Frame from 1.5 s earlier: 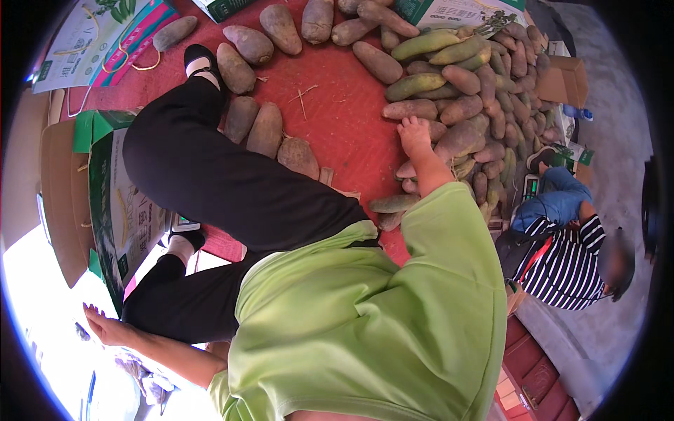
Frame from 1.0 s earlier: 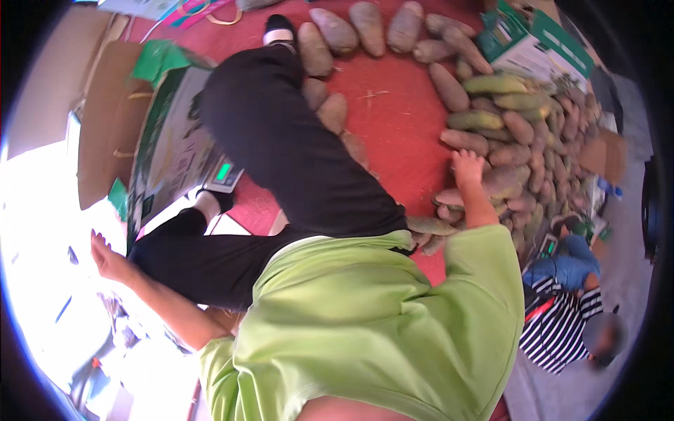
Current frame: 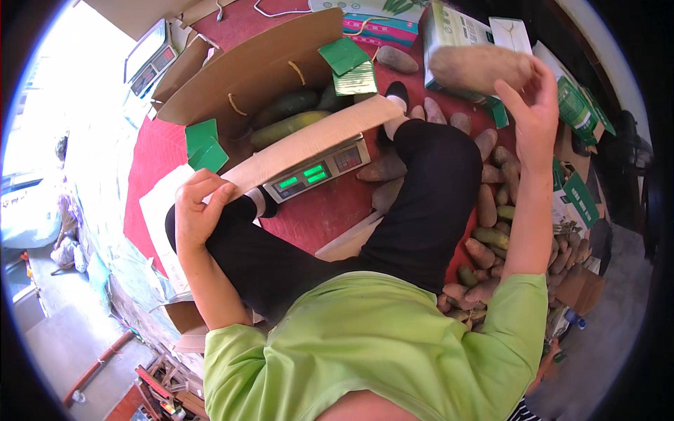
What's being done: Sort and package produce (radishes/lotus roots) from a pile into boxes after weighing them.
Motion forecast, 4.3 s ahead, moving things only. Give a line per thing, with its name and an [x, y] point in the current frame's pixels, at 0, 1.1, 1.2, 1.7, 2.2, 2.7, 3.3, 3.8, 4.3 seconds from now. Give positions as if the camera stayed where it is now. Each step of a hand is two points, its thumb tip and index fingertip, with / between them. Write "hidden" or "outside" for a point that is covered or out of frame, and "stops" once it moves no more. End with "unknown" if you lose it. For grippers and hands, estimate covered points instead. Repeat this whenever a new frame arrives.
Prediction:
green and white cardboard produce box: [276, 111] [274, 107] [274, 107] [275, 101] [268, 99] [181, 113] [178, 252] [195, 265] [195, 265]
plump brown radish: [479, 68] [246, 126] [246, 126] [246, 126] [246, 126] [246, 126] [246, 126] [246, 126] hidden
left hand: [230, 185]/[228, 186] [175, 162]/[180, 151] [158, 163]/[157, 150] [189, 147]/[195, 153] [190, 140]/[205, 146] [130, 179]/[148, 167] [137, 278]/[149, 274] [139, 271]/[136, 265] [175, 196]/[171, 179]
right hand: [499, 79]/[519, 57] [387, 42]/[387, 37] [384, 50]/[382, 47] [365, 61]/[363, 64] [358, 50]/[355, 54] [251, 8]/[251, 15] [202, 229]/[208, 219] [177, 239]/[177, 229] [411, 66]/[407, 57]

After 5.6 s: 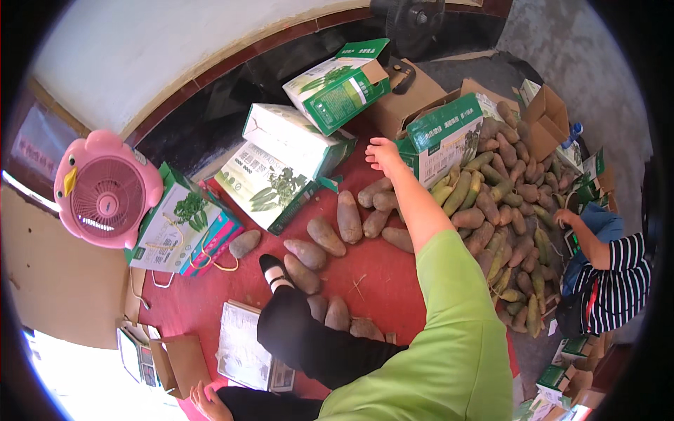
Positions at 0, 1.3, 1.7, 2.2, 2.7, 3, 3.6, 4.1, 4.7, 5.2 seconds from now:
green and white produce box with brown flaps: [337, 86] [329, 91] [324, 103] [328, 124] [184, 241] [178, 352] [220, 361] [220, 359] [216, 353] [218, 360]
left hand: [208, 388]/[199, 382] [208, 407]/[197, 404] [209, 411]/[198, 406] [211, 414]/[197, 409] [192, 399]/[155, 392] [192, 417]/[171, 408] [220, 403]/[216, 395] [221, 396]/[215, 388] [220, 395]/[213, 388] [221, 403]/[215, 394]
right hand: [367, 147]/[369, 141] [335, 80]/[344, 78] [315, 117]/[324, 99] [409, 143]/[404, 130] [279, 229]/[227, 217] [192, 318]/[169, 325] [284, 275]/[276, 263] [433, 316]/[431, 311] [473, 280]/[492, 275] [464, 272]/[474, 266]

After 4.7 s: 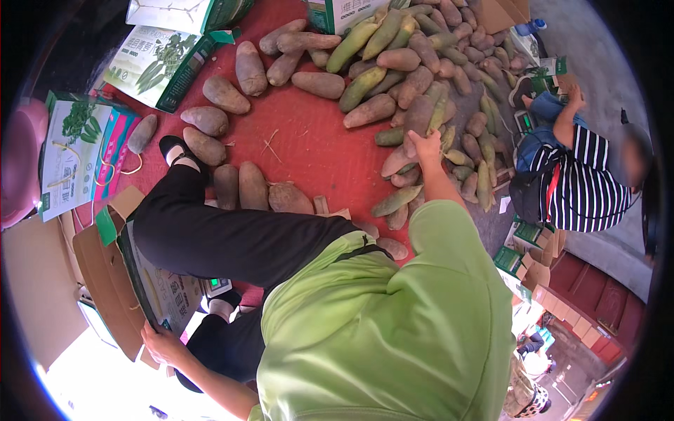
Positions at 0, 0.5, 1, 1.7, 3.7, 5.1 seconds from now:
green and white produce box with brown flaps: [137, 276] [140, 284] [139, 289] [141, 302] [138, 277] [135, 297]
long thick brown radish: [418, 121] [410, 124] [318, 108] [97, 288] hidden hidden
reddish brown radish: [398, 161] [398, 161] [398, 161] [398, 161] [412, 156] [234, 111]
left hand: [155, 327]/[146, 320] [159, 336]/[151, 327] [162, 332]/[152, 325] [167, 334]/[163, 328] [156, 328]/[150, 326] [166, 331]/[160, 324]
right hand: [410, 133]/[432, 130] [397, 124]/[409, 121] [338, 120]/[343, 106] [110, 264]/[85, 264] [395, 171]/[391, 160] [243, 112]/[234, 79]

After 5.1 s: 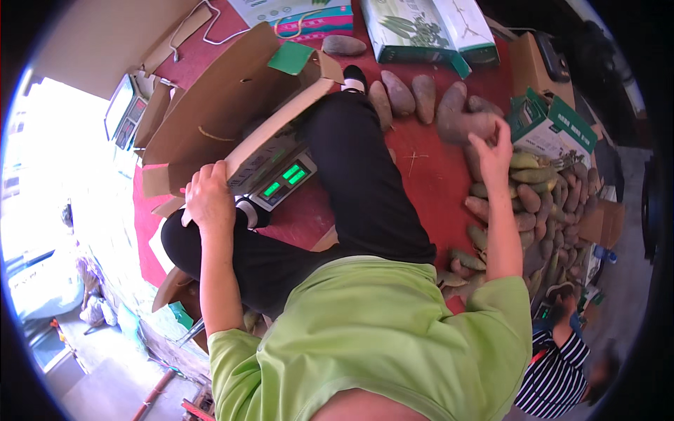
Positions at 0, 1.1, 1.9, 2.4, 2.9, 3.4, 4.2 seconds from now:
reddish brown radish: [467, 126] [261, 108] hidden hidden hidden hidden hidden
small brown radish: [464, 267] [464, 267] [464, 267] [465, 265] [466, 263] [466, 262] [252, 58]
left hand: [219, 177]/[222, 166] [220, 179]/[221, 166] [205, 174]/[204, 159] [203, 172]/[201, 158] [205, 178]/[209, 162] [212, 177]/[214, 161] [216, 172]/[218, 161]
right hand: [473, 134]/[489, 114] [255, 87]/[239, 71] [413, 262]/[413, 255] [445, 259]/[445, 252] [450, 266]/[450, 266] [468, 254]/[469, 252] [275, 55]/[276, 36]

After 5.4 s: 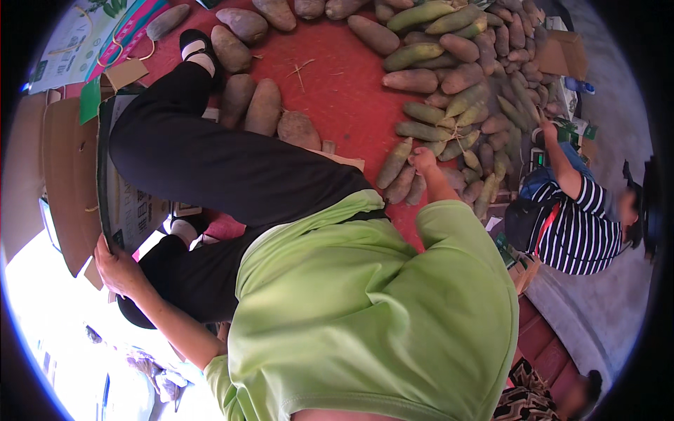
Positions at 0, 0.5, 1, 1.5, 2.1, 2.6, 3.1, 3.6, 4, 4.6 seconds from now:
green and white produce box with brown flaps: [103, 174] [102, 172] [99, 179] [98, 189] [92, 192] [96, 184] [100, 175] [100, 173] [100, 179] [96, 179]
pale green radish: [395, 163] [386, 165] [367, 135] [337, 61] [89, 110] [125, 175] stops
green radish with root tail: hidden hidden hidden hidden hidden hidden [400, 73] [400, 73] [385, 72] [387, 96]
slender dark green radish: hidden hidden hidden hidden hidden hidden [400, 105] [400, 113] [385, 110] [385, 110]
left hand: [107, 242]/[101, 234] [109, 240]/[102, 230] [115, 252]/[106, 234] [126, 242]/[117, 230] [125, 241]/[117, 232] [124, 244]/[118, 232] [114, 248]/[105, 232] [111, 243]/[104, 232] [113, 246]/[105, 233] [121, 250]/[109, 231]
right hand: [408, 157]/[412, 149] [393, 143]/[399, 137] [358, 146]/[370, 133] [329, 64]/[333, 40] [49, 166]/[36, 138] [279, 76]/[277, 67] [330, 141]/[332, 134] [372, 98]/[372, 90] [377, 71]/[372, 59] [373, 94]/[374, 91]

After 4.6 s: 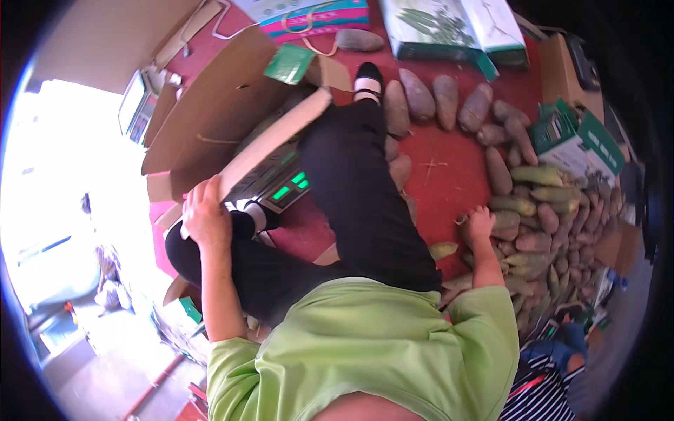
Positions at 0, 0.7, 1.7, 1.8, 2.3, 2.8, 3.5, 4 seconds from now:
green and white produce box with brown flaps: [237, 126] [225, 138] [217, 148] [219, 145] [243, 127] [247, 125] [235, 137] [226, 143]
green radish with root tail: [476, 225] [484, 154] [243, 142] stops
slender dark green radish: [470, 237] [470, 237] [470, 237] [470, 237] [470, 237] [470, 237] [465, 238] [473, 200]
left hand: [213, 200]/[216, 178] [226, 200]/[226, 182] [228, 195]/[229, 188] [229, 197]/[230, 191] [215, 187]/[216, 172] [212, 180]/[208, 169] [222, 199]/[221, 183] [228, 206]/[224, 188]
right hand: [469, 218]/[470, 216] [519, 151]/[512, 149] [443, 152]/[443, 143] [450, 192]/[452, 185] [427, 240]/[431, 236] [448, 244]/[453, 239] [467, 259]/[482, 248] [477, 226]/[487, 212]

